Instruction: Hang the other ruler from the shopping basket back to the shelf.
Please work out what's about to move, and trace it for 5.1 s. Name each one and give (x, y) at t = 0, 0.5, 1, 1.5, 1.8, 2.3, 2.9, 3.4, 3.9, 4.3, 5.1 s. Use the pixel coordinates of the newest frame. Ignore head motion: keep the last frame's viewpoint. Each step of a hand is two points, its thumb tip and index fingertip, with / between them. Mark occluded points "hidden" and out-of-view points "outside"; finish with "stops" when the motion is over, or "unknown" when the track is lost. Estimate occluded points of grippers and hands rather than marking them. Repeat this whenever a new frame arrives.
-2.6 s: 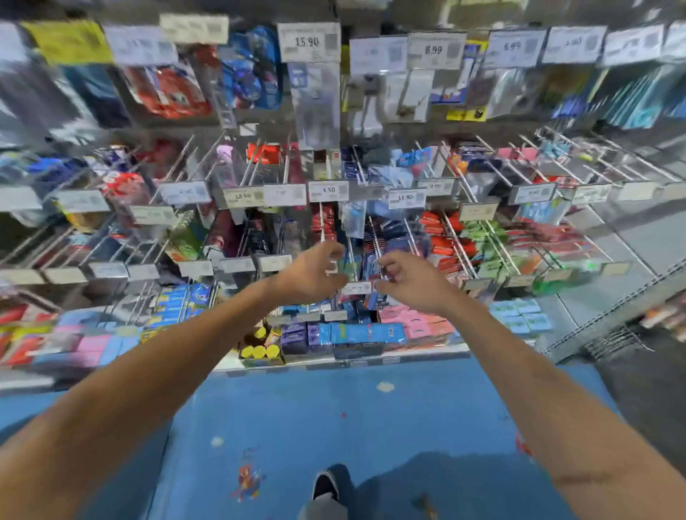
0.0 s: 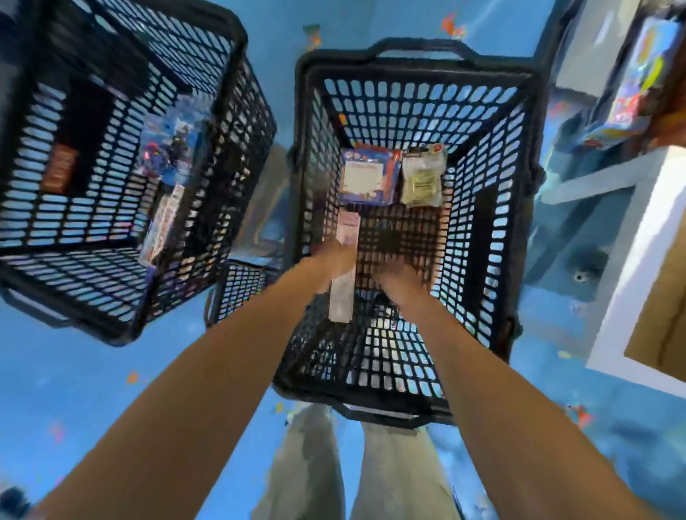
bunch of pink packaged rulers: (344, 268) (350, 254) (356, 260) (369, 270) (374, 269) (378, 268) (299, 331) outside outside outside outside
left hand: (352, 256)/(347, 262) (366, 252)/(352, 253) (369, 257)/(344, 255) (375, 259)/(363, 259) (378, 261)/(365, 259) (386, 244)/(379, 234) (294, 304)/(294, 286) outside unknown
right hand: (374, 273)/(371, 268) (366, 267)/(357, 268) (369, 274)/(363, 269) (365, 273)/(365, 267) (371, 270)/(366, 267) (376, 253)/(365, 251) (295, 354)/(293, 309) outside outside outside outside

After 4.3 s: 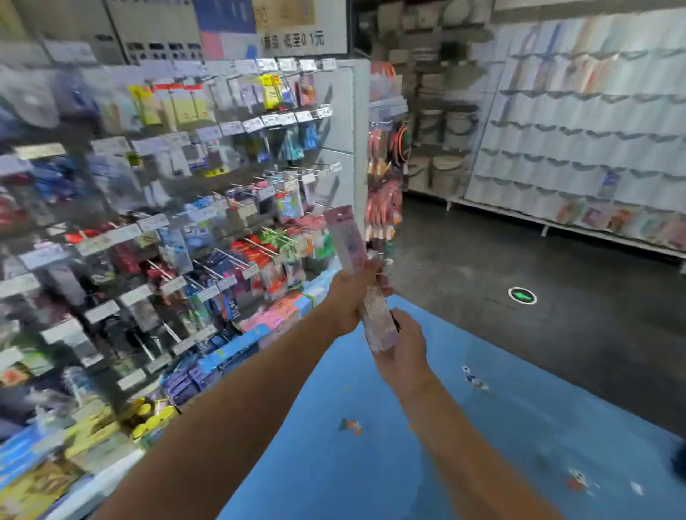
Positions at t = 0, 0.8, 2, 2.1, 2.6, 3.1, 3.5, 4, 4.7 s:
bunch of pink packaged rulers: (361, 281) (154, 307) (41, 250) (29, 257) (16, 272) (4, 264) outside stops
pink packaged ruler: hidden hidden hidden (55, 234) (79, 270) (67, 274) (63, 275) (64, 285) (65, 283)
left hand: (379, 264)/(380, 274) (174, 292)/(176, 310) (53, 240)/(58, 247) (38, 236)/(39, 259) (30, 268)/(29, 270) (22, 257)/(15, 261) (13, 249)/(13, 260) (14, 252)/(7, 258) (16, 255)/(10, 261)
right hand: (385, 313)/(388, 321) (154, 288)/(165, 288) (54, 243)/(59, 241) (58, 242)/(64, 243) (93, 284)/(91, 280) (85, 284)/(79, 285) (85, 283)/(75, 284) (82, 284)/(75, 287) (85, 287)/(72, 289)

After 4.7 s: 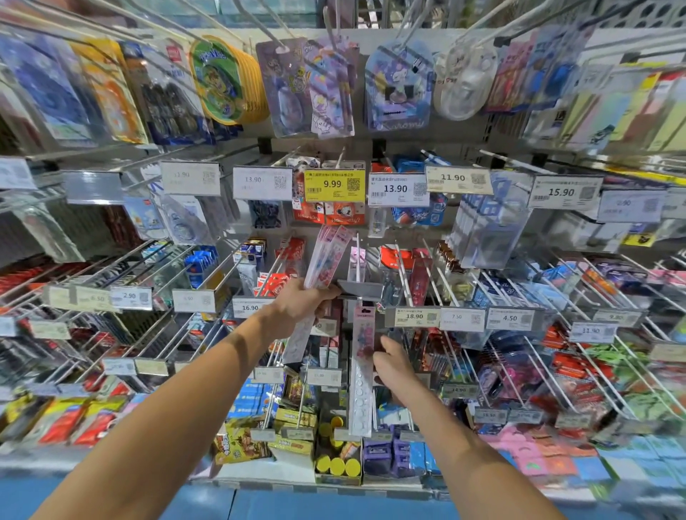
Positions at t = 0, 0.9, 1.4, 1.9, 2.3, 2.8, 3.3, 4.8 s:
bunch of pink packaged rulers: (314, 294) (316, 291) (314, 298) (312, 319) (321, 320) (315, 318) (312, 318) (325, 320)
pink packaged ruler: (363, 371) (360, 341) (358, 314) hidden hidden hidden hidden hidden
pink packaged ruler: hidden hidden hidden hidden hidden (332, 317) (364, 379) (360, 354)
left hand: (337, 295)/(329, 298) (334, 297)/(328, 301) (335, 304)/(326, 307) (336, 308)/(329, 315) (328, 280)/(346, 295) (333, 286)/(345, 297) (331, 280)/(329, 307) (340, 283)/(347, 289)
right hand: (375, 360)/(361, 351) (370, 338)/(371, 349) (360, 359)/(359, 355) (337, 318)/(332, 322) (336, 304)/(339, 301) (341, 311)/(344, 315) (372, 369)/(375, 372) (343, 334)/(341, 324)

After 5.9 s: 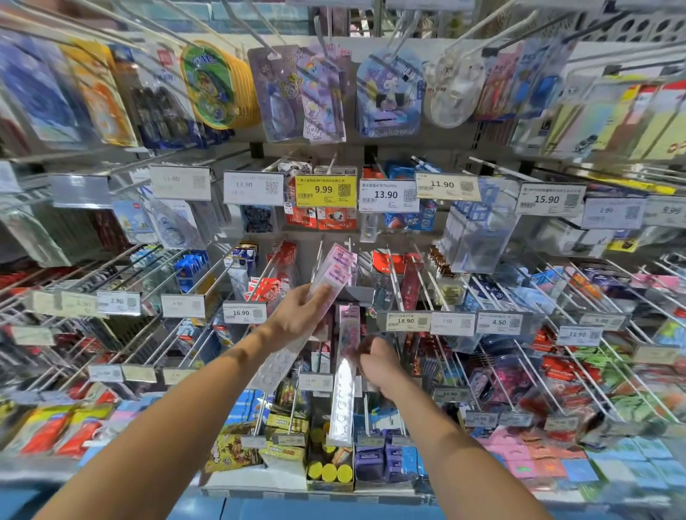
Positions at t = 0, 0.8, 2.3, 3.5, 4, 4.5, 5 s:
bunch of pink packaged rulers: (307, 316) (312, 321) (313, 315) (315, 314) (318, 320) (324, 324) (349, 393)
pink packaged ruler: (345, 373) (349, 352) hidden hidden hidden hidden hidden
pink packaged ruler: hidden hidden (349, 372) (346, 351) (345, 363) (345, 363) hidden
left hand: (332, 286)/(326, 310) (333, 286)/(332, 311) (327, 275)/(326, 284) (325, 283)/(334, 289) (336, 291)/(335, 310) (334, 296)/(336, 308) (321, 293)/(331, 306)
right hand: (354, 359)/(356, 355) (344, 328)/(337, 329) (358, 365)/(354, 350) (356, 356)/(358, 352) (330, 308)/(325, 307) (336, 310)/(328, 310) (352, 384)/(355, 391)

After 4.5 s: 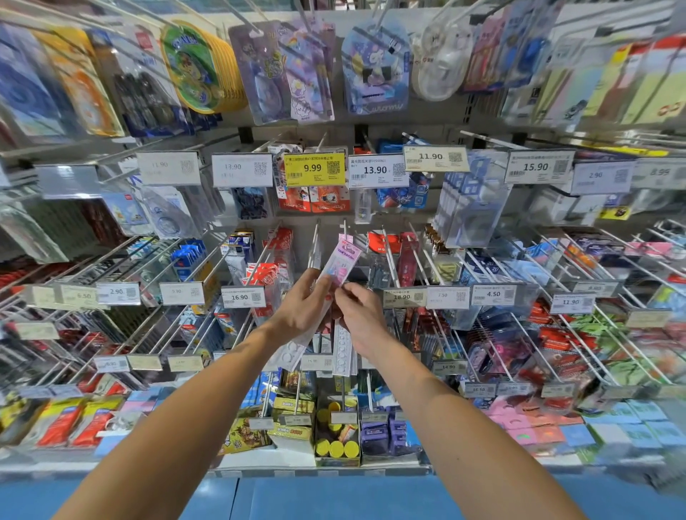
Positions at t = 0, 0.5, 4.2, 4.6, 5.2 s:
bunch of pink packaged rulers: (322, 303) (349, 369) (348, 296) (344, 293) (350, 300)
left hand: (330, 276)/(333, 288) (317, 273)/(328, 285) (340, 322)/(342, 317) (342, 310)/(337, 293) (338, 351)/(333, 331)
right hand: (333, 290)/(325, 289) (353, 361)/(355, 367) unknown

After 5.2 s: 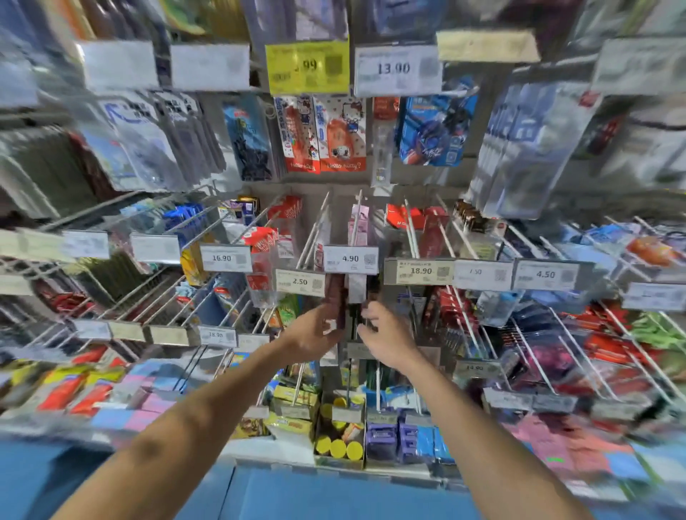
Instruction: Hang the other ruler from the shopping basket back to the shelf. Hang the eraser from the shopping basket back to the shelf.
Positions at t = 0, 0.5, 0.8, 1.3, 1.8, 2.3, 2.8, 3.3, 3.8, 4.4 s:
left hand: (339, 335)/(336, 312) (348, 430)/(334, 397) outside unknown
right hand: (360, 324)/(361, 311) (373, 418)/(369, 388) outside unknown

